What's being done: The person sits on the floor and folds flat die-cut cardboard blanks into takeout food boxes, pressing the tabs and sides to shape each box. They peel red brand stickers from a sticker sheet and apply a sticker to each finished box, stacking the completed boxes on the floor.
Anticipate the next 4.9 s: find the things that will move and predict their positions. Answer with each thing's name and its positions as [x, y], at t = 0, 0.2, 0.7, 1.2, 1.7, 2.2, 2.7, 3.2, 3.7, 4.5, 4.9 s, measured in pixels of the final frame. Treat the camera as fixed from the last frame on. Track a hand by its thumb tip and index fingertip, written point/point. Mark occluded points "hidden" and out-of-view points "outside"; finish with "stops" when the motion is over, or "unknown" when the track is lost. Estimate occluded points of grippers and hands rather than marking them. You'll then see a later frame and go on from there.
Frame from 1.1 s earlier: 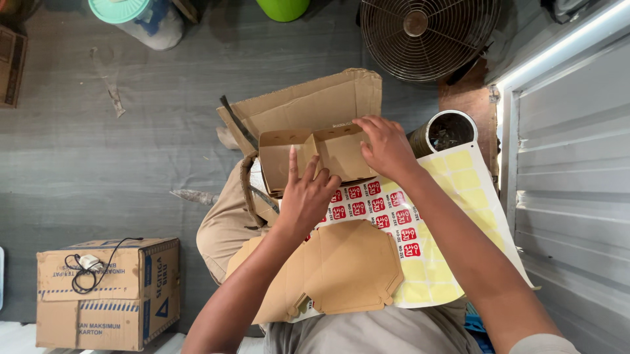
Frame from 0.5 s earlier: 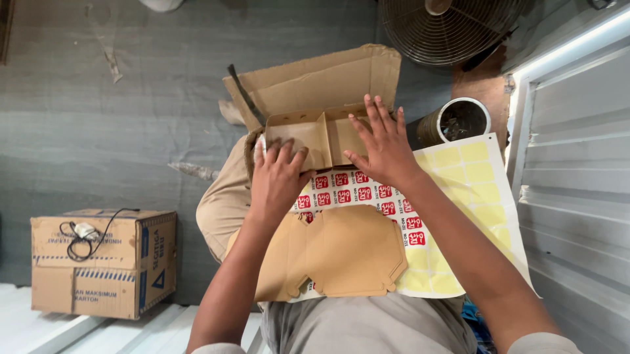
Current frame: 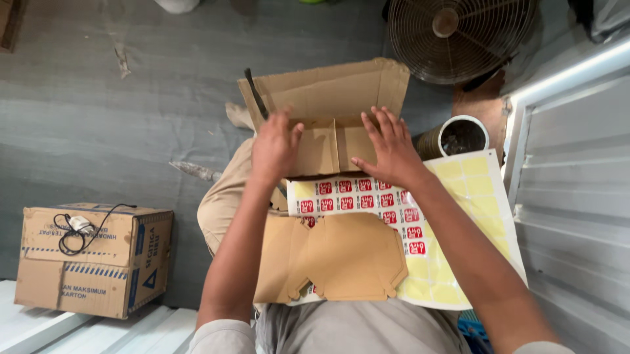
flat die-cut cardboard blank: [317, 257] [317, 257] [317, 257] [322, 261] [320, 239] [321, 234] [322, 232] [320, 233] [313, 231] stops
red brand sticker: [411, 214] [411, 214] [411, 214] [411, 214] [411, 214] [411, 214] [411, 214] [411, 214] [411, 214] [497, 215] [466, 210]
left hand: [310, 114]/[294, 87] [311, 118]/[299, 89] [279, 196]/[262, 172] [296, 227]/[276, 201] [287, 218]/[266, 204] [313, 224]/[302, 190] [320, 221]/[314, 188] [327, 229]/[322, 195] [447, 227]/[438, 214] [474, 214]/[457, 205] [464, 196]/[453, 198]
right hand: [339, 157]/[351, 96] [339, 154]/[351, 95] [429, 190]/[447, 156] [437, 221]/[453, 194] [447, 209]/[465, 180] [450, 205]/[466, 187] [451, 201]/[459, 190] [457, 208]/[474, 189] [491, 211]/[528, 194] [465, 208]/[485, 193] [463, 204]/[479, 186]

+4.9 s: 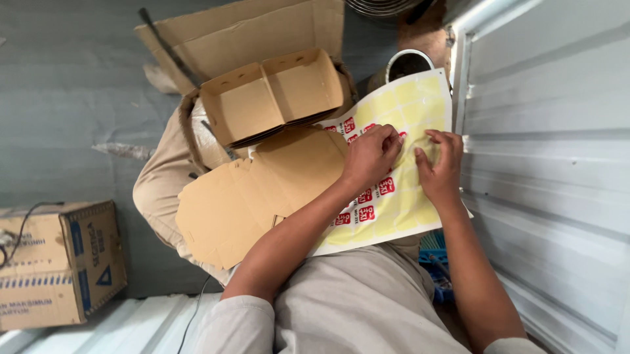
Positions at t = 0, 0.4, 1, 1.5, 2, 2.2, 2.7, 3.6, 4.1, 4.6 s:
flat die-cut cardboard blank: [262, 192] [262, 192] [267, 195] [267, 194] [268, 197] [269, 197] [268, 197] [266, 196] [267, 193] [281, 190]
red brand sticker: [402, 136] [303, 170] [240, 199] [270, 186] [288, 178] [297, 178] [302, 177] [303, 175] [302, 174] [322, 180]
left hand: [410, 131]/[400, 135] [308, 160]/[311, 155] [260, 199]/[256, 193] [278, 178]/[269, 164] [301, 167]/[299, 163] [312, 165]/[313, 160] [320, 162]/[330, 145] [336, 222]/[320, 169] [222, 183]/[186, 171] [184, 186]/[164, 178]
right hand: [411, 140]/[424, 118] [399, 149]/[406, 121] [317, 167]/[333, 140] [318, 167]/[330, 143] [321, 171]/[331, 146] [320, 172]/[330, 146] [320, 172]/[329, 147] [320, 174]/[330, 145] [326, 172]/[334, 152] [363, 174]/[353, 142]

